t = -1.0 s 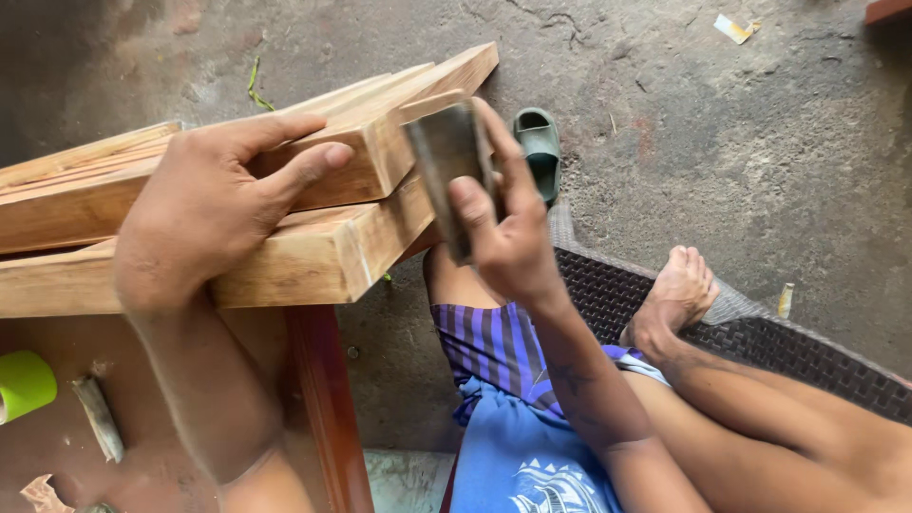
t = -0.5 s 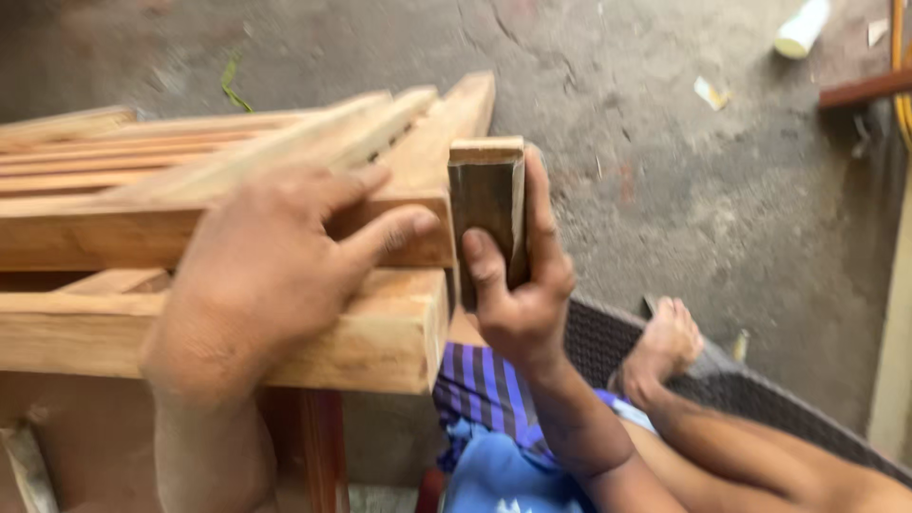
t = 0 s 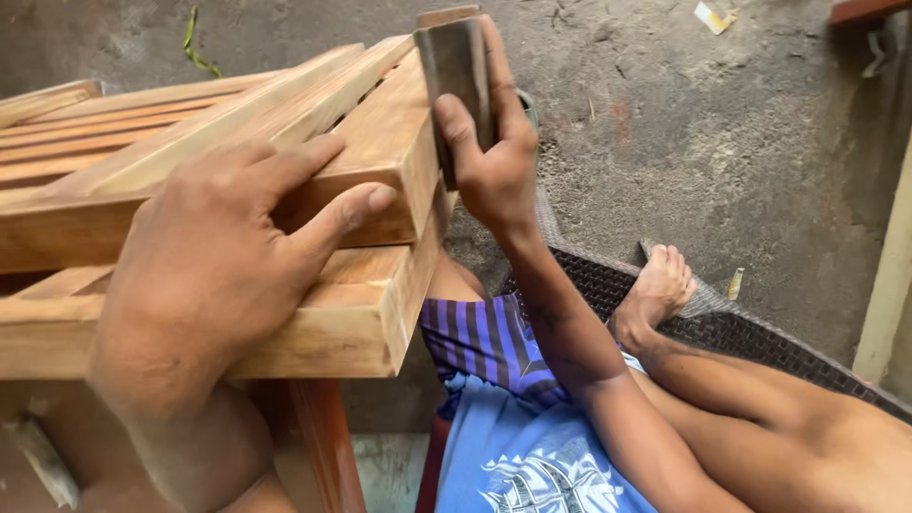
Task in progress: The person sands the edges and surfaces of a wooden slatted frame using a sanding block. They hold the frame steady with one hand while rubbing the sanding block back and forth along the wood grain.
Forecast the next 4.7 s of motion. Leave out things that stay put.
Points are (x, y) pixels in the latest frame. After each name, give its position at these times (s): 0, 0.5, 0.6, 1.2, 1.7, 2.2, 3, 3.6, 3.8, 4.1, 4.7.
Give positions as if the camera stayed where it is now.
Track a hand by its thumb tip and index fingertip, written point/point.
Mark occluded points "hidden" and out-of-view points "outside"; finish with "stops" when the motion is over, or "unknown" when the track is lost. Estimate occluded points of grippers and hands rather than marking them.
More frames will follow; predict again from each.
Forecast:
wooden sanding block wrapped in dark sandpaper: (456, 88) (436, 130) (433, 97) (420, 138) (444, 95) (439, 152) (424, 205) (419, 116) (431, 170) (446, 171) (444, 112)
left hand: (378, 206)/(328, 154) (369, 204)/(314, 154) (374, 210)/(318, 158) (363, 202)/(308, 151) (361, 203)/(309, 157) (357, 193)/(313, 155) (360, 212)/(307, 176) (348, 214)/(297, 182) (362, 215)/(311, 179) (366, 204)/(322, 174) (377, 188)/(325, 169)
right hand: (441, 118)/(486, 37) (422, 145)/(454, 76) (417, 110)/(442, 49) (421, 150)/(454, 72) (435, 117)/(451, 59) (458, 145)/(461, 97) (428, 208)/(429, 153) (412, 131)/(418, 94) (420, 152)/(428, 119) (432, 154)/(442, 104) (437, 127)/(444, 82)

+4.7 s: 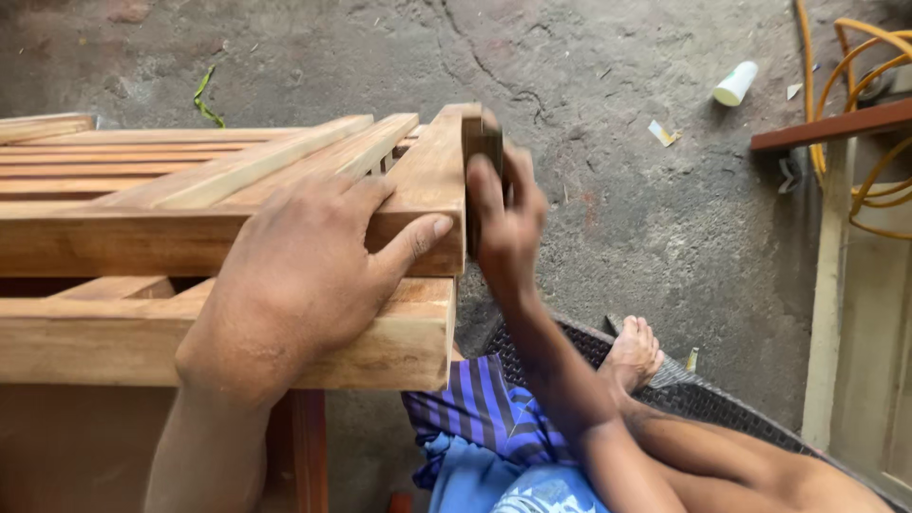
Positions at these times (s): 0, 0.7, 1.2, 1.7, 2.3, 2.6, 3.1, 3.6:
wooden sanding block wrapped in dark sandpaper: (482, 168) (478, 171) (484, 175) (485, 212) (498, 187) (481, 163) (486, 238) (485, 234)
left hand: (442, 220)/(383, 201) (439, 230)/(382, 203) (441, 240)/(382, 213) (436, 230)/(386, 206) (443, 235)/(383, 229) (442, 240)/(383, 234) (438, 237)/(385, 216) (443, 244)/(386, 216)
right hand: (478, 179)/(481, 145) (469, 184)/(480, 145) (477, 179)/(482, 146) (485, 210)/(486, 184) (487, 208)/(490, 186) (488, 187)/(485, 161) (479, 239)/(486, 201) (478, 231)/(487, 181)

